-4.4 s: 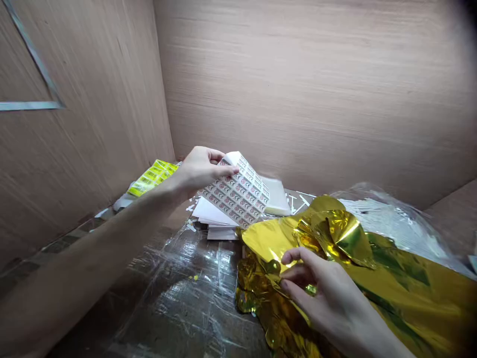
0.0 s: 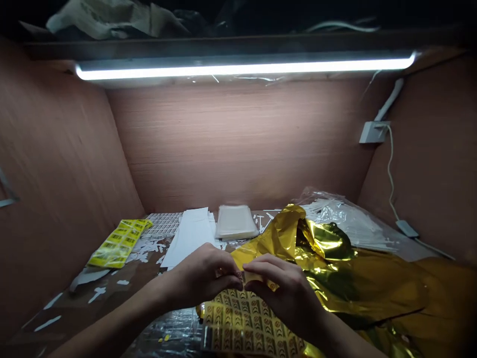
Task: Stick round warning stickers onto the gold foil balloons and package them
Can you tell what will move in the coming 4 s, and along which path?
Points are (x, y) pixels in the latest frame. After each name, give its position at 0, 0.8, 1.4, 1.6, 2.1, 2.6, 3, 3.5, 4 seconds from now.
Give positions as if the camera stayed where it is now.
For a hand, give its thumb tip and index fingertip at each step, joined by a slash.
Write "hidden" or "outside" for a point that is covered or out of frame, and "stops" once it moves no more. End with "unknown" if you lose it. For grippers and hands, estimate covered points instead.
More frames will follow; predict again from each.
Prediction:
sheet of CE warning stickers: (246, 323) (249, 334) (245, 338) (243, 337) (242, 339) (243, 343) (244, 345) (251, 356) outside
left hand: (243, 284)/(244, 287) (233, 303)/(242, 309) (237, 304)/(244, 305) (234, 302)/(240, 308) (239, 306)/(244, 298) (240, 308)/(245, 301) (240, 304)/(246, 295) (243, 303)/(248, 298) (243, 304)/(245, 300)
right hand: (250, 280)/(244, 271) (247, 299)/(242, 302) (249, 303)/(248, 317) (245, 302)/(242, 305) (249, 300)/(245, 312) (244, 294)/(255, 319) (244, 291)/(258, 317) (247, 291)/(255, 315) (248, 292)/(261, 313)

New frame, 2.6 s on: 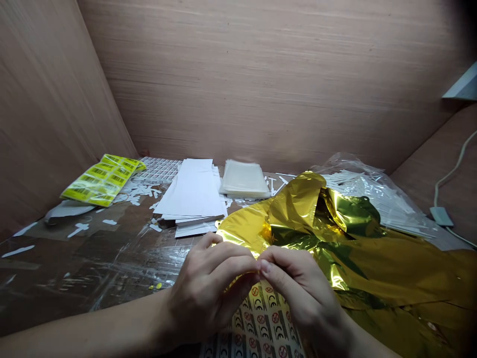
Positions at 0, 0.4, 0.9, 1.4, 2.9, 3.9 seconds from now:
sheet of CE warning stickers: (255, 320) (256, 322) (263, 334) (270, 345) (282, 334) (278, 331)
left hand: (251, 275)/(263, 270) (250, 270)/(262, 263) (253, 268)/(264, 266) (252, 269)/(259, 268) (222, 261)/(230, 241) (217, 268)/(227, 254)
right hand: (259, 261)/(271, 291) (259, 257)/(273, 288) (261, 256)/(267, 284) (260, 256)/(275, 282) (267, 283)/(287, 296) (267, 284)/(286, 295)

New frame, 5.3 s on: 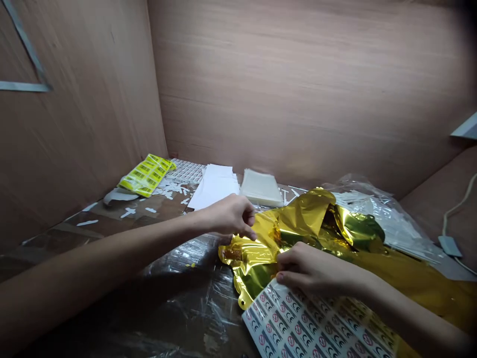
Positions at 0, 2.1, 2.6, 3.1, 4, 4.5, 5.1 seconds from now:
sheet of CE warning stickers: (313, 326) hidden hidden (183, 303) (245, 312) (244, 303) (248, 295)
gold foil balloon: (328, 273) (339, 306) hidden hidden (388, 268) (394, 257) (379, 252)
right hand: (278, 276)/(291, 283) (287, 252)/(313, 277) unknown

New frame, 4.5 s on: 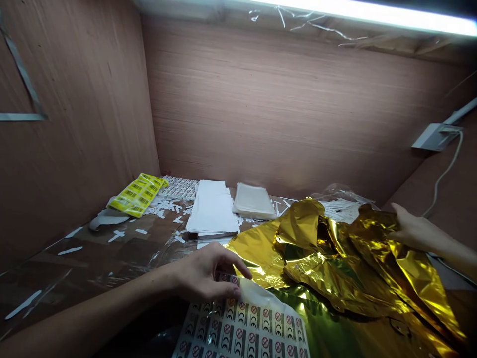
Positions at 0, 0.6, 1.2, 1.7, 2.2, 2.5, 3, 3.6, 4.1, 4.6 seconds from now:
sheet of CE warning stickers: (242, 328) (246, 318) (258, 323) (268, 325) (267, 328) (266, 330) (267, 331) (267, 333) (264, 335) (260, 339)
gold foil balloon: (388, 264) (372, 259) (375, 265) stops
left hand: (242, 300)/(252, 283) (243, 292)/(250, 277) (261, 297)/(263, 279) (266, 299)/(272, 295) (269, 301)/(269, 302) (267, 301)/(268, 302) (264, 303)/(271, 306) (268, 305)/(283, 294) (267, 298)/(278, 299) (265, 299)/(273, 285)
right hand: (380, 227)/(391, 204) (332, 200)/(307, 193) (274, 303)/(267, 284) (274, 302)/(270, 302) (276, 303)/(273, 304) (275, 302)/(273, 304) (278, 302)/(275, 310) (278, 301)/(277, 318) (270, 292)/(284, 321) (270, 291)/(289, 320)

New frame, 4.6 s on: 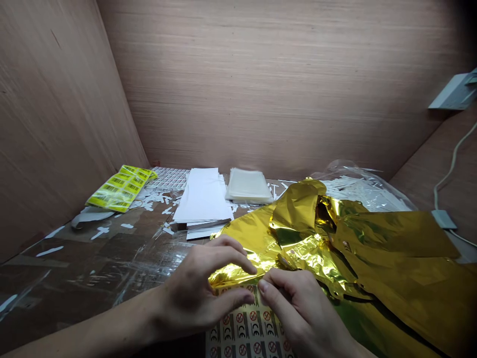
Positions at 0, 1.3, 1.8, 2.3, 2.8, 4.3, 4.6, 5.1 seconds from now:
sheet of CE warning stickers: (247, 333) (241, 342) (241, 344) (241, 347) (241, 349) outside (247, 341) (214, 210)
left hand: (251, 291)/(259, 276) (212, 285)/(221, 247) (217, 286)/(225, 252) (215, 286)/(226, 254) (215, 284)/(227, 257) (233, 264)/(219, 254) (243, 286)/(239, 273) (197, 199)/(199, 202)
right hand: (259, 281)/(281, 311) (251, 304)/(269, 329) (252, 304)/(269, 330) (252, 305)/(268, 331) (253, 307)/(269, 331) (253, 315)/(267, 334) (242, 253)/(245, 262) (245, 343)/(236, 325)

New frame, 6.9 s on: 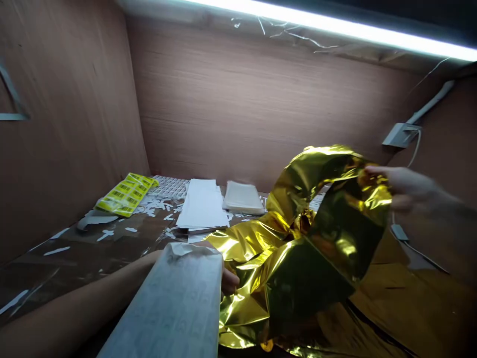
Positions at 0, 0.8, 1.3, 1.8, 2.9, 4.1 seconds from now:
sheet of CE warning stickers: (175, 308) (162, 292) (214, 274) (228, 302) (241, 291) (243, 295)
gold foil balloon: hidden (349, 250) (326, 253) stops
left hand: (229, 278)/(235, 285) (220, 254)/(209, 267) (208, 239)/(198, 245) (233, 270)/(228, 263) (234, 263)/(242, 253) (237, 264)/(244, 255)

